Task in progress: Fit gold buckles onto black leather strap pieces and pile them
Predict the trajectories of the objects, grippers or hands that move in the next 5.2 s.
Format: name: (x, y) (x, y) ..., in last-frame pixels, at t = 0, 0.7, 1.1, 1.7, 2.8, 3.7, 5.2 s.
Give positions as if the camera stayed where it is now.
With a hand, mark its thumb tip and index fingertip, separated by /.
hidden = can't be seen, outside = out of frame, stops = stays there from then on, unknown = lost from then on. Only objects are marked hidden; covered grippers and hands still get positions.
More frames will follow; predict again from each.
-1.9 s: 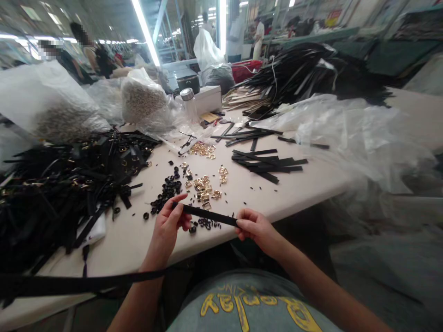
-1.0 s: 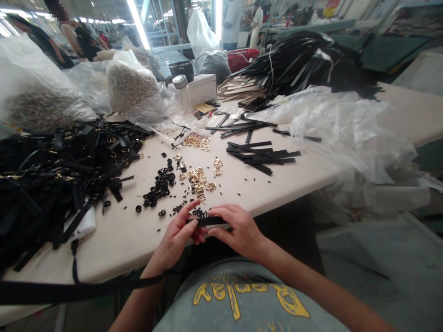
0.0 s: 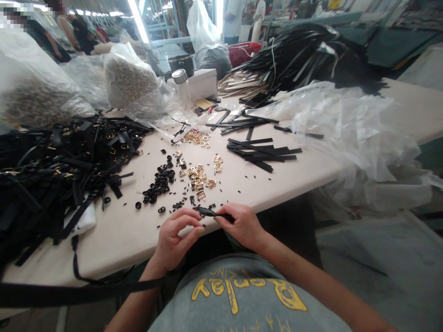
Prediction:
black leather strap piece: (221, 216) (212, 231) (215, 226) (213, 223) (210, 221) (207, 222) (210, 214)
small black keeper loop: hidden hidden hidden (163, 209) (193, 220) (171, 208) hidden
left hand: (200, 225)/(202, 231) (201, 229)/(201, 243) (191, 214)/(195, 210) (163, 210)/(166, 209) (195, 218)/(192, 217) (171, 210)/(168, 208) (167, 192)/(170, 192)
right hand: (218, 217)/(218, 219) (205, 234)/(206, 231) (214, 227)/(213, 229) (214, 226)/(213, 225) (204, 221)/(208, 225) (205, 222)/(209, 226) (212, 215)/(213, 216)

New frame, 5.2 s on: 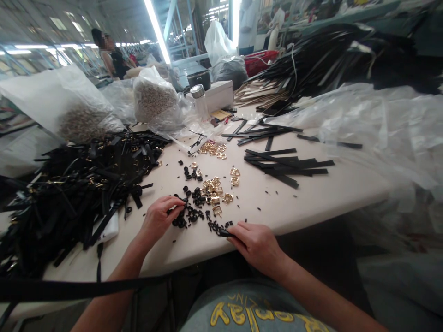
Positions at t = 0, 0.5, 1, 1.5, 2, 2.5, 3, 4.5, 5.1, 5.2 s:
black leather strap piece: (227, 233) (229, 235) (230, 228) (230, 234) (227, 243) (230, 239) (232, 237) (226, 249) stops
small black keeper loop: hidden (199, 194) (214, 226) (218, 232) (215, 242) (221, 237) (222, 235) hidden hidden hidden
left hand: (183, 207)/(186, 206) (199, 198)/(202, 197) (216, 228)/(219, 222) (217, 229)/(217, 225) (215, 235)/(213, 236) (219, 238)/(217, 232) (227, 242)/(223, 232) (219, 248)/(218, 263) (209, 242)/(207, 258) (207, 239)/(207, 256)
right hand: (229, 236)/(230, 236) (230, 236)/(231, 236) (227, 228)/(229, 232) (229, 234)/(233, 239) (228, 245)/(229, 248) (227, 239)/(230, 243) (229, 239)/(230, 243) (223, 252)/(226, 254) (232, 259)/(235, 267) (236, 258)/(237, 266)

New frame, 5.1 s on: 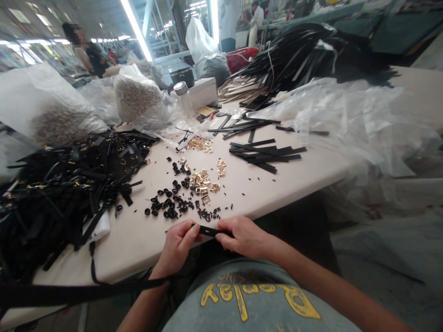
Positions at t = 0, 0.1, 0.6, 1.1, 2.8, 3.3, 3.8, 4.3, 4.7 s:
black leather strap piece: (213, 232) (212, 231) (209, 226) (211, 230) (220, 218) (219, 217) (215, 219) (214, 217) (214, 212)
small black keeper loop: hidden hidden hidden hidden hidden hidden (183, 204) (192, 205) (201, 210)
left hand: (198, 225)/(198, 240) (196, 222)/(197, 238) (186, 218)/(188, 231) (196, 224)/(200, 236) unknown
right hand: (220, 238)/(223, 245) (223, 237)/(224, 243) (228, 232)/(230, 240) (223, 237)/(222, 234) (225, 221)/(224, 222) (225, 220)/(224, 220) (221, 221)/(222, 222) (218, 221)/(220, 220) (219, 214)/(221, 216)

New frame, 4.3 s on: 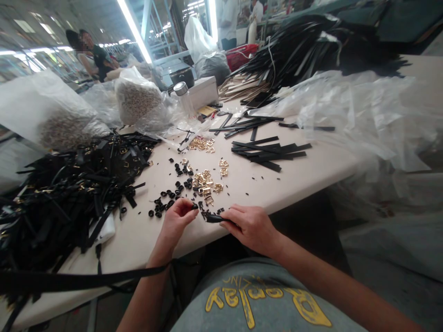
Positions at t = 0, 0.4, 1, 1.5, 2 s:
black leather strap piece: (218, 219) (217, 213) (217, 215) (217, 220) (216, 229)
small black keeper loop: (195, 207) (204, 211) (206, 215) (207, 219) (207, 231)
left hand: (199, 210)/(192, 208) (207, 212)/(203, 216) (206, 215)/(202, 218) (206, 217)/(205, 215) (206, 225)/(208, 228)
right hand: (222, 222)/(224, 222) (223, 216)/(225, 217) (222, 218)/(224, 218) (221, 223)/(224, 225) (221, 228)/(220, 230)

